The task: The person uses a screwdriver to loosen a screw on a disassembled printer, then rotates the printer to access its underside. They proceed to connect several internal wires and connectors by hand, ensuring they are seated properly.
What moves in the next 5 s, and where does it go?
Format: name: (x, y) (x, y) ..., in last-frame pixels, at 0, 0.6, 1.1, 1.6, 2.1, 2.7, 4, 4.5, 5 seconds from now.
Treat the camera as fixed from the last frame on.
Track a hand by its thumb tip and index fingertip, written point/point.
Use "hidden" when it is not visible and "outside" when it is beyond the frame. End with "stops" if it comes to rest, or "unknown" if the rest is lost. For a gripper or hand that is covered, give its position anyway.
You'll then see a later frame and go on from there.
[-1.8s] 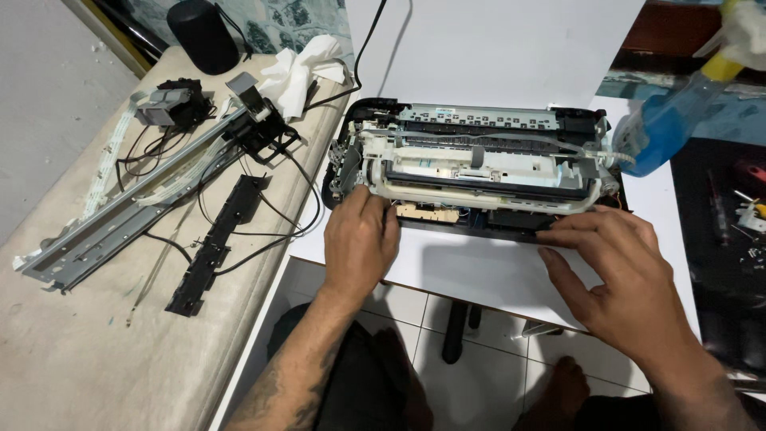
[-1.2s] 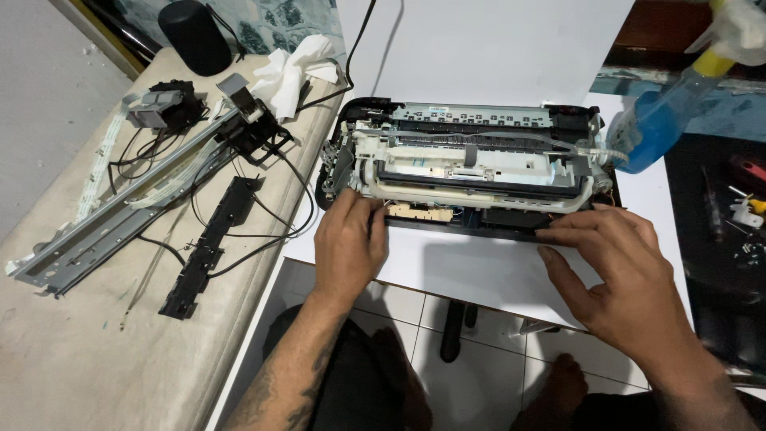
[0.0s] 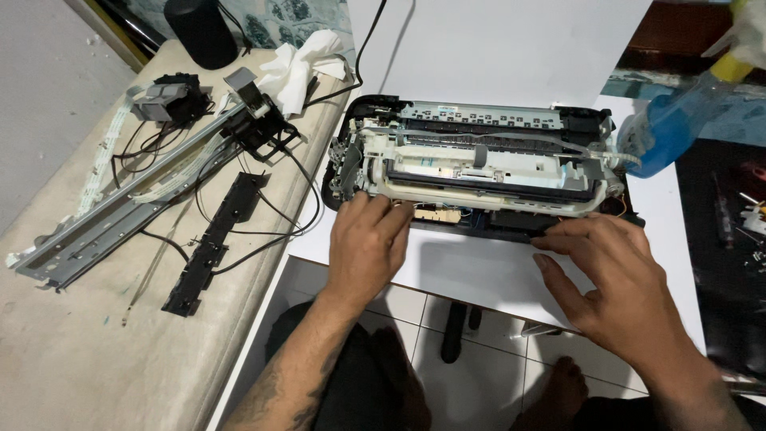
thin blue and white wire bundle: (412, 207) (422, 211) (429, 209) (435, 215) (448, 215) (458, 218) (422, 224) stops
left hand: (409, 217)/(411, 202) (422, 222)/(419, 206) (427, 217)/(422, 209) (442, 229)/(431, 217) (437, 224)/(443, 215) (433, 226)/(446, 225) (382, 221)/(383, 226) (393, 210)/(386, 214) (398, 205)/(388, 211)

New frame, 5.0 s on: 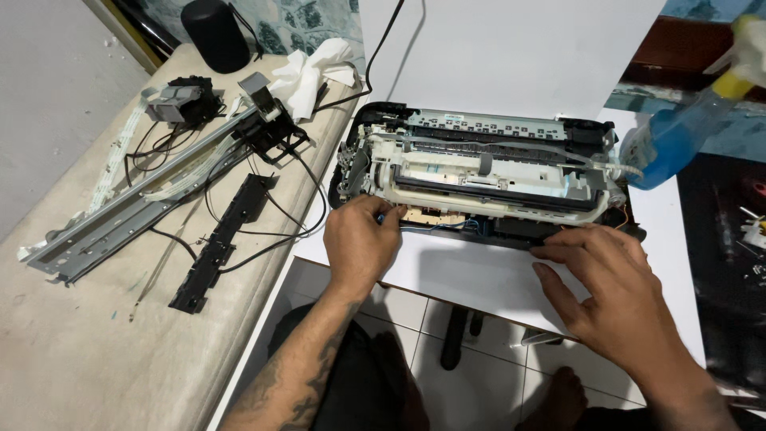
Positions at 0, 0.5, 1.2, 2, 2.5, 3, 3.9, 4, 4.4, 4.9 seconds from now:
thin blue and white wire bundle: (427, 226) (425, 228) (431, 226) (416, 222) (415, 221) (414, 221) (407, 221) (411, 220) (419, 220) (426, 217)
left hand: (404, 208)/(393, 214) (399, 209)/(387, 220) (400, 209)/(393, 216) (391, 214)/(388, 215) (394, 217)/(390, 210) (392, 214)/(388, 214) (388, 222)/(387, 221) (392, 225)/(394, 220) (405, 223)/(408, 215) (415, 225)/(421, 216)
right hand: (538, 270)/(536, 253) (539, 273)/(536, 252) (542, 274)/(538, 256) (411, 237)/(406, 215) (398, 242)/(402, 210) (398, 243)/(398, 211) (401, 250)/(408, 213) (407, 249)/(415, 213) (418, 246)/(416, 214) (422, 246)/(421, 213)

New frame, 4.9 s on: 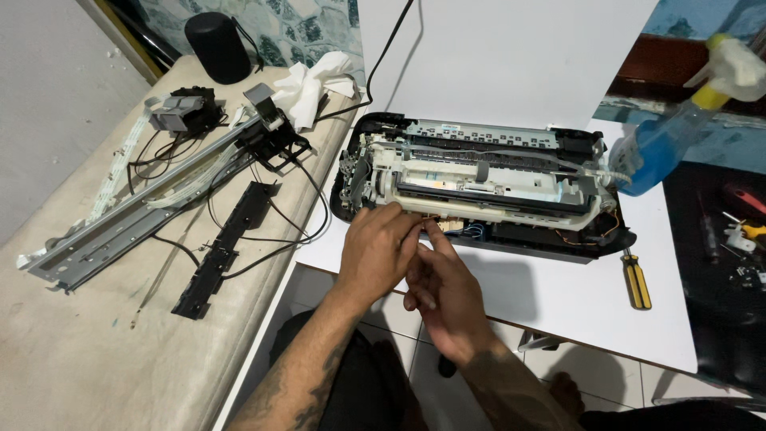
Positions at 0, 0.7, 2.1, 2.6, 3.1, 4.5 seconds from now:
thin blue and white wire bundle: (426, 221) (428, 219) (443, 221) (438, 223) (414, 229) (441, 220)
left hand: (415, 229)/(421, 221) (416, 224)/(416, 225) (431, 220)/(428, 222) (427, 231)/(424, 227) (382, 229)/(379, 215) (432, 215)/(426, 221)
right hand: (423, 250)/(421, 219) (425, 247)/(422, 220) (457, 230)/(458, 220) (448, 232)/(453, 220) (452, 227)/(451, 221) (459, 225)/(458, 220)

